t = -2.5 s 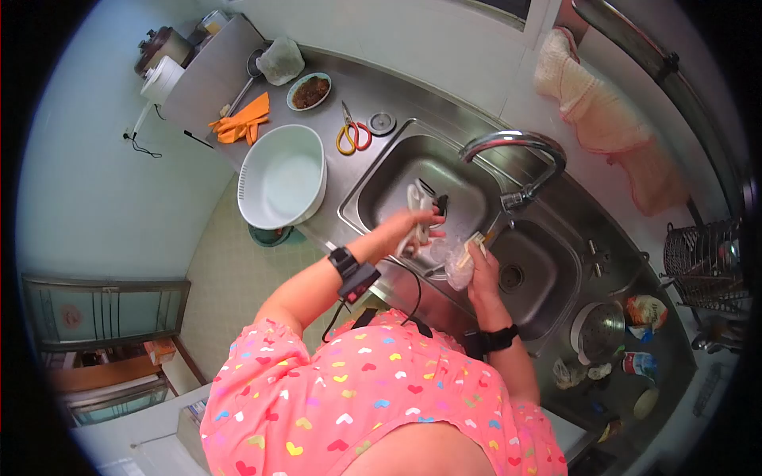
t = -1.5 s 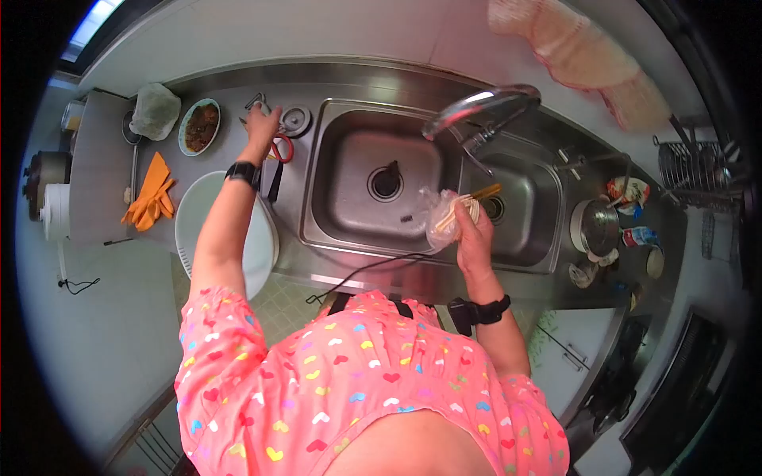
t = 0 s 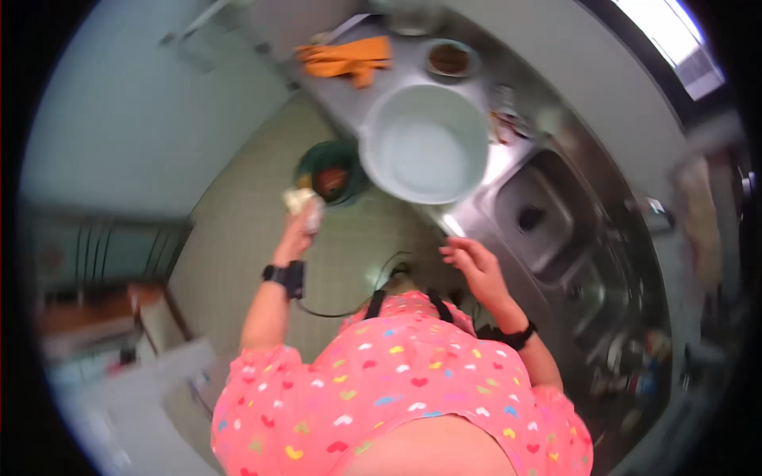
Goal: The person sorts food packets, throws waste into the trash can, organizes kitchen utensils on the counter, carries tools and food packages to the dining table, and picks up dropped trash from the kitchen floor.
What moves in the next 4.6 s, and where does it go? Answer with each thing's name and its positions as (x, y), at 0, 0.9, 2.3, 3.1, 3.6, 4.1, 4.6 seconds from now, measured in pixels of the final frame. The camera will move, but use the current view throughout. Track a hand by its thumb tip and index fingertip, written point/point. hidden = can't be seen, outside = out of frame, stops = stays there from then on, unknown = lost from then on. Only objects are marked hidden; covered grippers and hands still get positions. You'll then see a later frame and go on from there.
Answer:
pair of wooden chopsticks: hidden hidden hidden (657, 378) (657, 345) (658, 329) hidden
stainless steel bowl: (629, 353) (629, 353) (716, 356) (584, 329) (587, 323) stops
left hand: (310, 202)/(310, 200) (421, 268)/(423, 257) (597, 356)/(592, 345) (670, 369)/(669, 370) (674, 316)/(676, 318) (672, 307)/(677, 299) unknown
right hand: (458, 252)/(450, 241) (638, 362)/(639, 354) unknown

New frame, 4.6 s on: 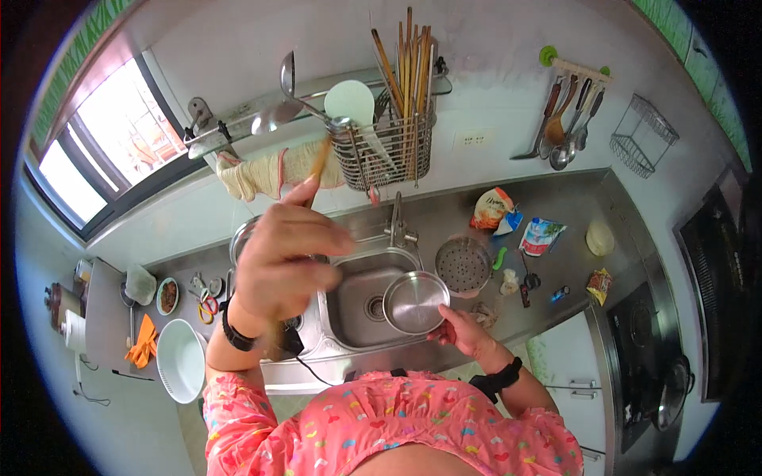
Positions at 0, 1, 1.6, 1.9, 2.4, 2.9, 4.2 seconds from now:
pair of wooden chopsticks: (312, 188) (393, 106) hidden hidden hidden hidden hidden
stainless steel bowl: (416, 302) (461, 304) (473, 282) (464, 264) (461, 264) (457, 268) (451, 351)
perforated steel steamer pan: (463, 264) (463, 264) (463, 264) (463, 264) (461, 268) (461, 270) (442, 354)
left hand: (341, 272)/(340, 274) (365, 108)/(397, 96) (360, 279)/(375, 266) (368, 324)/(376, 310) (365, 337)/(368, 325) (352, 355)/(351, 345) (411, 354)/(422, 354)
right hand: (444, 306)/(430, 317) (477, 311)/(465, 318) (482, 289)/(478, 294) (473, 267)/(474, 274) (475, 275)/(483, 280) (476, 284)/(473, 284) (459, 363)/(470, 359)

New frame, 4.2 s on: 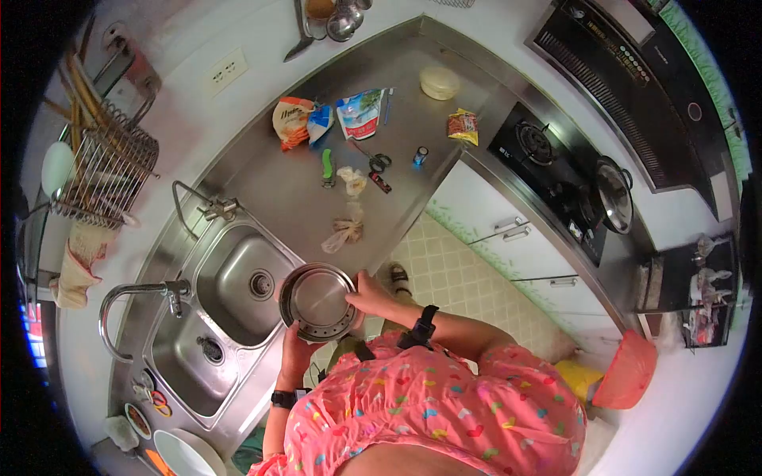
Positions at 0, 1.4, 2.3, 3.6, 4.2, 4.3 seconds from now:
stainless steel bowl: (320, 299) (340, 238) stops
perforated steel steamer pan: (319, 303) (341, 242) stops
orange and white food packet: (293, 120) (293, 120) (294, 115) (404, 184) (425, 223) (423, 221)
small blue food packet: (319, 124) (319, 124) (319, 120) (416, 206) (418, 247) (417, 249)
blue, white and red pouch: (363, 113) (363, 113) (363, 113) (371, 159) (401, 212) (399, 211)
yellow and red seasoning packet: (463, 126) (463, 127) (461, 122) (467, 85) stops
left hand: (294, 321)/(308, 311) (330, 313)/(305, 317) (321, 110)/(306, 85) (401, 177)/(400, 171) (414, 229)/(412, 229) (414, 231)/(412, 230)
right hand: (348, 295)/(359, 282) (477, 121)/(481, 120) (461, 104)/(465, 93) (403, 138)/(390, 136) (415, 184)/(404, 183) (409, 171)/(399, 167)

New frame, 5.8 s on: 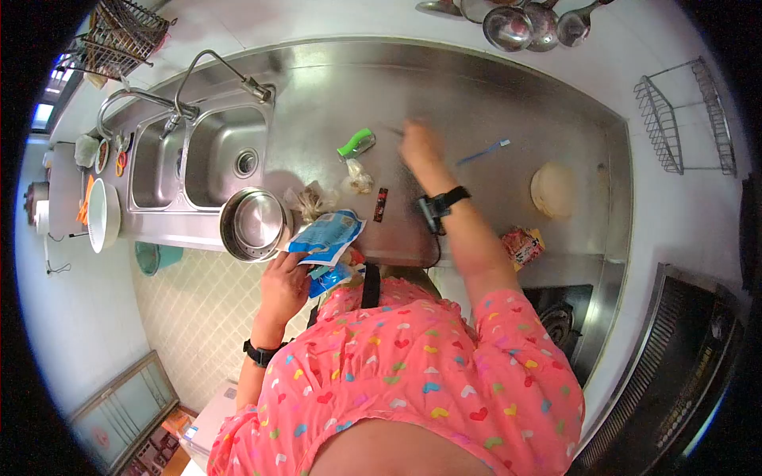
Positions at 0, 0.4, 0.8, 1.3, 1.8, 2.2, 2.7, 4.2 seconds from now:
small blue food packet: (326, 281) (330, 279) (329, 280) (330, 282) (330, 283) (332, 283) (332, 281) (265, 318)
blue, white and red pouch: (326, 237) (328, 237) (327, 238) (322, 242) (326, 240) (327, 242) (327, 241) (265, 284)
black-handled scissors: (405, 134) (475, 144) (395, 136) (381, 139) (443, 229) (423, 237) (436, 222) (364, 283)
blue toothbrush: (482, 152) (475, 137) (387, 125) (364, 130) (443, 221) (416, 233) (428, 218) (357, 276)
green-handled peeler: (356, 144) (356, 144) (356, 144) (371, 127) (435, 235) (418, 249) (429, 231) (388, 266)
small blue and black tool: (440, 227) (440, 227) (440, 227) (440, 227) (434, 225) (430, 223) (424, 221) (343, 263)
left hand: (306, 278)/(308, 268) (308, 280)/(310, 270) (310, 280)/(312, 270) (311, 282)/(313, 271) (310, 282)/(313, 270) (312, 280)/(315, 270) (310, 279)/(315, 268) (253, 313)/(256, 307)
right hand: (407, 138)/(409, 128) (477, 149)/(489, 149) (402, 138)/(398, 127) (387, 138)/(390, 131) (438, 249)/(447, 231) (431, 258)/(431, 245) (437, 243)/(438, 231) (351, 273)/(353, 273)

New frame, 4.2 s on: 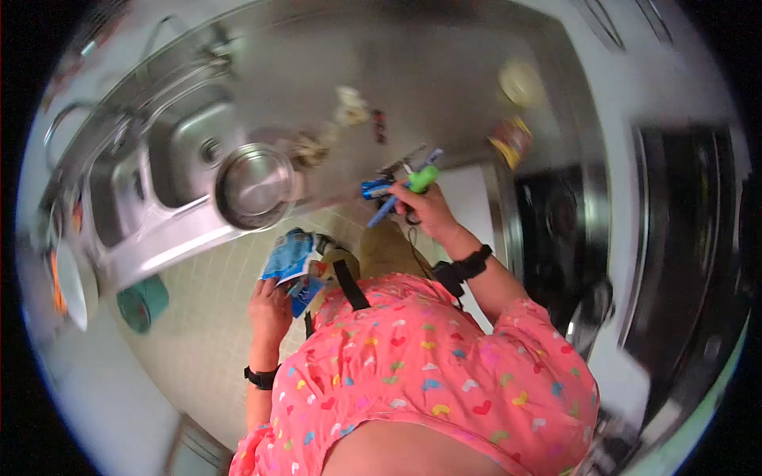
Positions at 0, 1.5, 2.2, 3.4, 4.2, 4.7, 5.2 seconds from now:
orange and white food packet: hidden (428, 323) (444, 226) (455, 128) (466, 119) (463, 143) (454, 145)
small blue food packet: (305, 294) (408, 325) (416, 232) (432, 126) (439, 122) (441, 150) (434, 157)
blue, white and red pouch: (289, 255) (421, 296) (423, 194) (430, 102) (436, 84) (442, 110) (431, 113)
black-handled scissors: (411, 196) (520, 275) (598, 144) hidden hidden (569, 117) (544, 124)
blue toothbrush: (402, 190) (503, 275) (582, 140) hidden outside (564, 111) (540, 120)
green-handled peeler: (421, 178) (518, 277) (603, 145) hidden hidden (570, 97) (548, 114)
small blue and black tool: (377, 188) (496, 259) (569, 122) hidden outside (555, 114) hidden
left hand: (288, 296)/(289, 286) (395, 320)/(399, 312) (399, 223)/(402, 212) (414, 131)/(413, 115) (421, 118)/(419, 108) (422, 144)/(425, 131) (415, 150)/(416, 137)
right hand: (397, 189)/(394, 193) (503, 274)/(498, 271) (584, 137)/(578, 136) unknown

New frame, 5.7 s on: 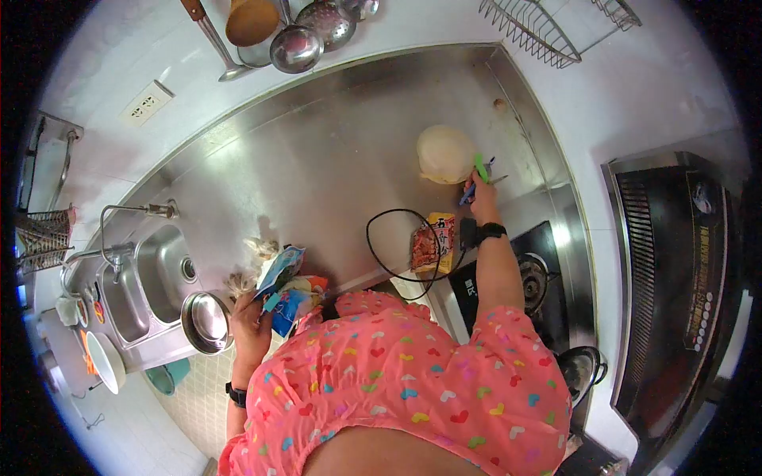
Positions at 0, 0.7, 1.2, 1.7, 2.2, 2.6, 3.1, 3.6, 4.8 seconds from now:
orange and white food packet: (308, 290) (289, 298) (267, 396) outside outside outside outside outside outside
small blue food packet: (286, 311) (280, 324) (273, 415) outside outside outside outside outside outside
blue, white and red pouch: (279, 270) (256, 288) (244, 400) outside outside outside outside outside outside
black-handled scissors: (482, 186) (425, 183) (329, 264) (221, 441) (190, 475) outside outside outside outside
blue toothbrush: (477, 182) (422, 172) (317, 262) (213, 438) outside outside outside outside outside
green-handled peeler: (481, 168) (420, 159) (300, 246) (199, 434) outside outside outside outside outside
round translucent lidded container: (445, 155) (370, 172) (280, 284) (223, 441) outside outside outside outside outside
left hand: (268, 314)/(264, 303) (265, 332)/(260, 321) (267, 423)/(260, 420) outside outside outside outside outside outside
right hand: (476, 170)/(472, 176) (416, 169)/(415, 169) (306, 257)/(300, 254) (208, 439)/(205, 435) outside outside outside outside outside

